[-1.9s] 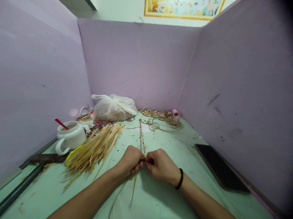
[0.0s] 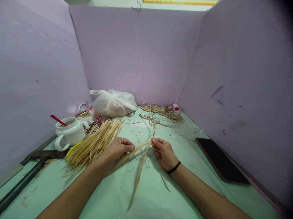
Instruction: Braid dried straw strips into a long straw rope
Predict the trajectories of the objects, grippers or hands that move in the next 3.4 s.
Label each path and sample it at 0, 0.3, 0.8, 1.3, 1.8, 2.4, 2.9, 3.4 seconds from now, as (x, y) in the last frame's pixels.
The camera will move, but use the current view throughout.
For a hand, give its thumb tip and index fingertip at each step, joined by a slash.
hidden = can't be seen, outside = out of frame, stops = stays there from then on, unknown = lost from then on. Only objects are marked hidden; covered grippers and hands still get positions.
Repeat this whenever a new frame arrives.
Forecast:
braided straw rope with loose strip ends: (152, 139) (151, 140) (148, 141) (147, 142) (146, 143) (142, 145) (142, 146) (141, 148)
left hand: (137, 146)/(133, 150) (137, 153)/(133, 154) (134, 160)/(134, 162) (132, 163)/(133, 165) (138, 152)/(138, 154) (144, 155)/(142, 162) (142, 148)/(142, 148) (141, 154)/(138, 156)
right hand: (152, 139)/(154, 143) (150, 139)/(152, 145) (147, 141)/(148, 144) (147, 142)/(147, 144) (145, 144)/(146, 148) (142, 149)/(145, 151) (142, 151)/(142, 150) (144, 154)/(143, 155)

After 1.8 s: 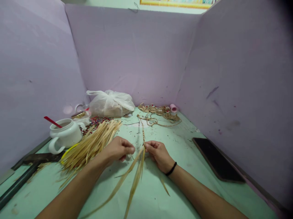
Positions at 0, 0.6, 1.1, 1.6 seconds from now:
braided straw rope with loose strip ends: (144, 144) (140, 145) (140, 147) (139, 149)
left hand: (135, 153)/(135, 155) (142, 156)/(140, 163) (140, 148)/(139, 149) (138, 155)/(136, 157)
right hand: (143, 145)/(144, 148) (140, 150)/(143, 152) (140, 152)/(140, 151) (142, 155)/(141, 156)

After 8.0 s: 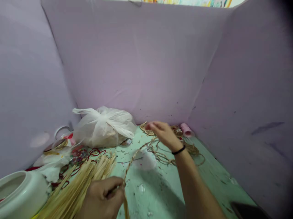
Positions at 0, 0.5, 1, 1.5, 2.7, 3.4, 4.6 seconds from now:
braided straw rope with loose strip ends: (130, 163) (136, 139) (145, 142) (137, 145) (142, 147) (140, 146) (139, 146)
left hand: (121, 182)/(121, 191) (131, 144)/(131, 147) (137, 148)/(137, 149) (134, 142)/(136, 142) (143, 144)/(141, 148) (137, 144)/(139, 146) (137, 150)/(138, 151)
right hand: (152, 125)/(148, 128) (140, 137)/(142, 142) (149, 136)/(151, 137) (137, 144)/(141, 143) (143, 143)/(143, 141) (141, 141)/(140, 140) (142, 146)/(141, 145)

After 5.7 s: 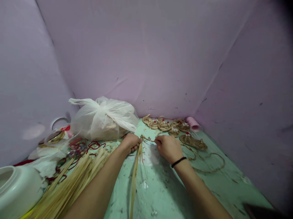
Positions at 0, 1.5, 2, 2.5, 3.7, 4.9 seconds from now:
left hand: (143, 141)/(139, 143) (141, 141)/(139, 143) (137, 138)/(137, 141) unknown
right hand: (156, 140)/(156, 143) (143, 138)/(142, 144) (144, 140)/(144, 141) (142, 141)/(143, 143) (144, 143)/(144, 144) (144, 144)/(146, 146)

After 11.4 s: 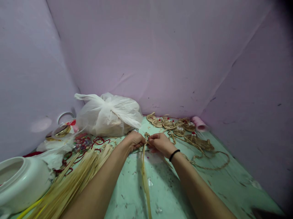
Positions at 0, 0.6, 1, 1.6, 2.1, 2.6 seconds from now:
right hand: (149, 141)/(148, 142) (148, 143)/(150, 144) (148, 143)/(150, 144) (150, 144)/(148, 145) (137, 176)/(133, 177) (152, 171)/(156, 164)

